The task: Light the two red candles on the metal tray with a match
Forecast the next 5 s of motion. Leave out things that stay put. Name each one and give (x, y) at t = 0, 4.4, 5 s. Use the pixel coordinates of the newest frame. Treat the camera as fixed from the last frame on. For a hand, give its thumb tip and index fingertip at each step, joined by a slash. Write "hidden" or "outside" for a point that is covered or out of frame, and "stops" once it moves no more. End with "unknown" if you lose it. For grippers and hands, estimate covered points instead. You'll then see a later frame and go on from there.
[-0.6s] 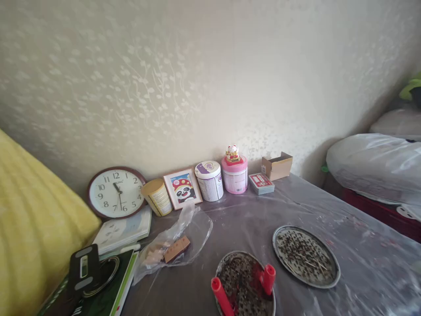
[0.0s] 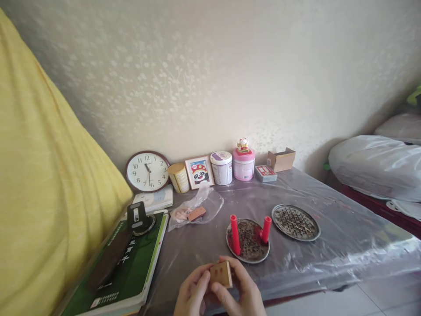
left hand: (208, 270)/(213, 266) (214, 280)/(214, 273) (210, 274)/(208, 275)
right hand: (215, 284)/(218, 261) (230, 300)/(220, 270) (226, 295)/(219, 270)

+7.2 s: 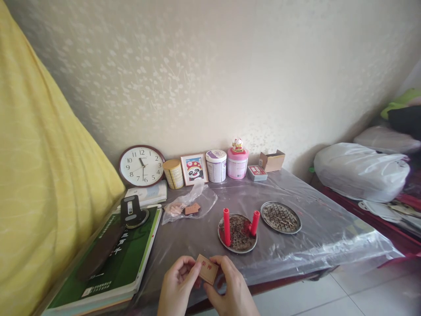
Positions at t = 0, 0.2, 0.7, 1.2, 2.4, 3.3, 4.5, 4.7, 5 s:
small brown matchbox: (208, 269) (209, 270) (209, 274) (205, 268) (202, 268) (197, 263) (200, 265) (199, 265) (191, 261)
left hand: (202, 262)/(198, 269) (204, 265)/(199, 273) (207, 266)/(203, 275) (200, 261)/(194, 258) (195, 257)/(192, 263) (198, 259)/(197, 257) (203, 259)/(200, 259) (201, 260)/(199, 258) (190, 254)/(190, 254)
right hand: (213, 288)/(208, 266) (215, 286)/(210, 264) (217, 285)/(207, 265) (214, 284)/(209, 258) (210, 290)/(209, 259) (214, 281)/(210, 264) (219, 271)/(213, 275) (218, 270)/(213, 274) (220, 266)/(216, 271)

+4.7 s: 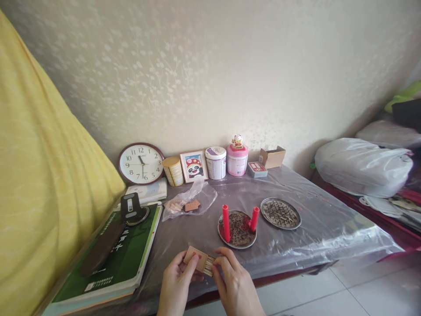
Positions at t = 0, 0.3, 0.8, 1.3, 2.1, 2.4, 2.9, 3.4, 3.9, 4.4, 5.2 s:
small brown matchbox: (199, 261) (191, 257) (195, 258) (198, 263) (209, 262) (208, 261) (207, 261) (193, 260) (192, 260) (197, 254) (207, 264)
wooden matchstick: hidden (208, 259) (210, 254) (206, 259) (212, 253) (212, 254) (215, 248) (213, 262) (214, 257) (221, 254) (211, 281)
left hand: (201, 255)/(199, 254) (190, 250)/(190, 250) (196, 253)/(189, 245) (199, 254)/(194, 243) (202, 258)/(208, 255) (208, 265)/(208, 253) (205, 263)/(208, 254) (178, 257)/(204, 250) (178, 255)/(205, 252) (188, 251)/(203, 250) (211, 269)/(212, 259)
right hand: (218, 265)/(212, 269) (220, 261)/(215, 266) (217, 258)/(215, 266) (213, 263)/(210, 270) (219, 259)/(216, 266) (219, 258)/(217, 265) (223, 254)/(220, 262) (216, 259)/(218, 272) (216, 256)/(213, 255) (228, 249)/(224, 253) (216, 270)/(213, 276)

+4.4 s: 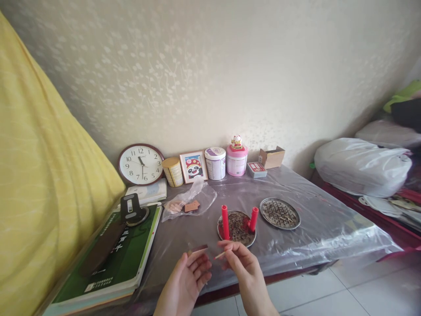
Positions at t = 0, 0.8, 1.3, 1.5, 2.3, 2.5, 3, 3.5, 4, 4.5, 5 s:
small brown matchbox: (197, 255) (206, 265) (206, 267) (206, 267) (203, 260) (204, 261) (174, 244) (163, 242) stops
wooden matchstick: (220, 255) (210, 281) (211, 283) (210, 283) (220, 258) (218, 262) (224, 246) (224, 243) (225, 245) stops
left hand: (188, 251)/(203, 250) (210, 269)/(211, 259) (211, 275)/(210, 265) (211, 274)/(210, 264) (202, 266)/(208, 256) (202, 267)/(209, 257) (174, 250)/(181, 244) (160, 243)/(165, 238) stops
right hand: (227, 249)/(223, 254) (215, 270)/(212, 276) (214, 271)/(214, 277) (213, 271)/(214, 278) (226, 262)/(224, 262) (225, 265)/(222, 268) (229, 247)/(227, 250) (233, 242)/(232, 253) (233, 242)/(232, 253) (232, 242)/(232, 253) (231, 244)/(230, 254)

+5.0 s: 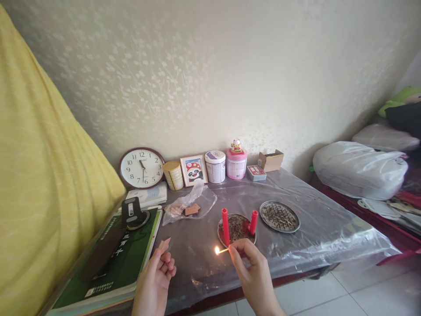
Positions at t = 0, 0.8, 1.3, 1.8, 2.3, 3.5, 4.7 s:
wooden matchstick: (224, 251) (243, 215) (235, 211) (231, 211) (231, 212) (263, 211) (264, 212)
left hand: (162, 248)/(166, 244) (170, 247)/(172, 249) (166, 245)/(169, 253) (166, 246)/(169, 251) (167, 247)/(170, 252) (167, 248)/(169, 256) (167, 247)/(170, 256)
right hand: (231, 248)/(231, 258) (253, 214)/(250, 219) (243, 213)/(242, 216) (239, 213)/(238, 216) (238, 214)/(237, 216) (270, 213)/(268, 217) (271, 212)/(268, 216)

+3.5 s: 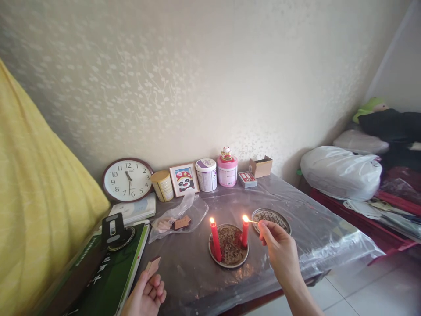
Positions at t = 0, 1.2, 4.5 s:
small brown matchbox: (153, 267) (153, 267) (204, 286)
right hand: (260, 223)/(258, 226) (260, 222)/(258, 225) (202, 292)/(197, 290)

